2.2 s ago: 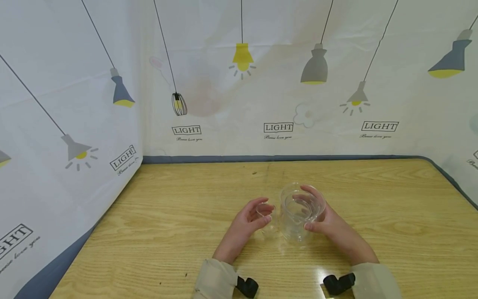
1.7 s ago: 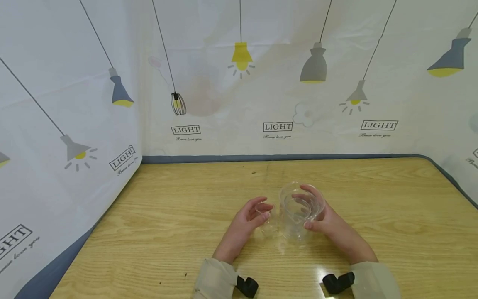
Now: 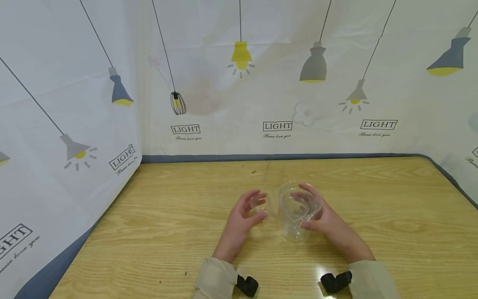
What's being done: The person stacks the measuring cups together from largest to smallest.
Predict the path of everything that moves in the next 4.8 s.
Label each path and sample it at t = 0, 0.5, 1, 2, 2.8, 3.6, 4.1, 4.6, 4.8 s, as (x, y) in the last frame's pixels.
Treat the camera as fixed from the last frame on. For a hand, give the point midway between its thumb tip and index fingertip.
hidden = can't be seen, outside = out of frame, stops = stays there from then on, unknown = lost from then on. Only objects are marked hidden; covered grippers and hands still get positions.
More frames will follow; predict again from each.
small clear plastic measuring cup: (260, 208) (256, 200) (253, 190) (278, 184) (292, 193) (292, 200) (295, 203) stops
left hand: (263, 199) (259, 191) (256, 184) (283, 178) (297, 184) (296, 194) stops

